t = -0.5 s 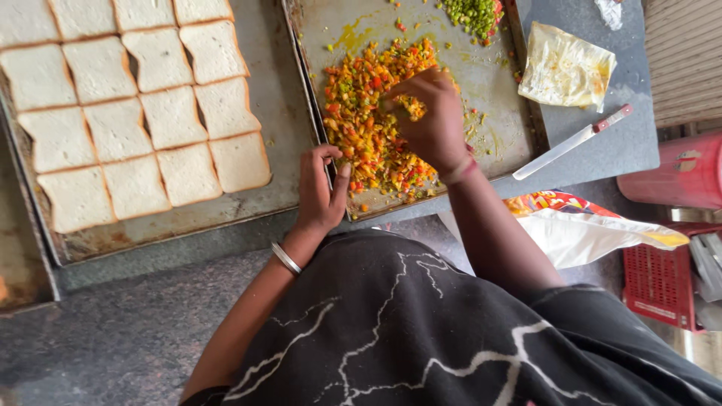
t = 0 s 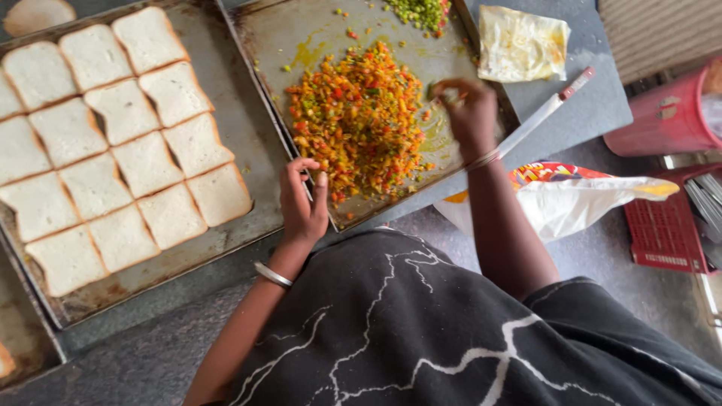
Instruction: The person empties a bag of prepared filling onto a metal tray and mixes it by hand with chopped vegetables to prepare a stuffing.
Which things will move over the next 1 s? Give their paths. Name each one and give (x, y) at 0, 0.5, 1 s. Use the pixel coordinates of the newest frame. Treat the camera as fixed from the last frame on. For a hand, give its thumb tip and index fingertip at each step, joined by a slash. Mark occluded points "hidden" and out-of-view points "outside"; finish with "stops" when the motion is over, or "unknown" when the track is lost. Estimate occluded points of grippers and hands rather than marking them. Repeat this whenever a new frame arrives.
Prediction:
small green vegetable piece: (431, 91) (539, 52) (559, 53)
left hand: (323, 176)/(314, 164) (330, 168)/(312, 157) (345, 158)/(331, 158)
right hand: (439, 96)/(439, 90) (543, 46)/(546, 40) (377, 53)/(368, 44)

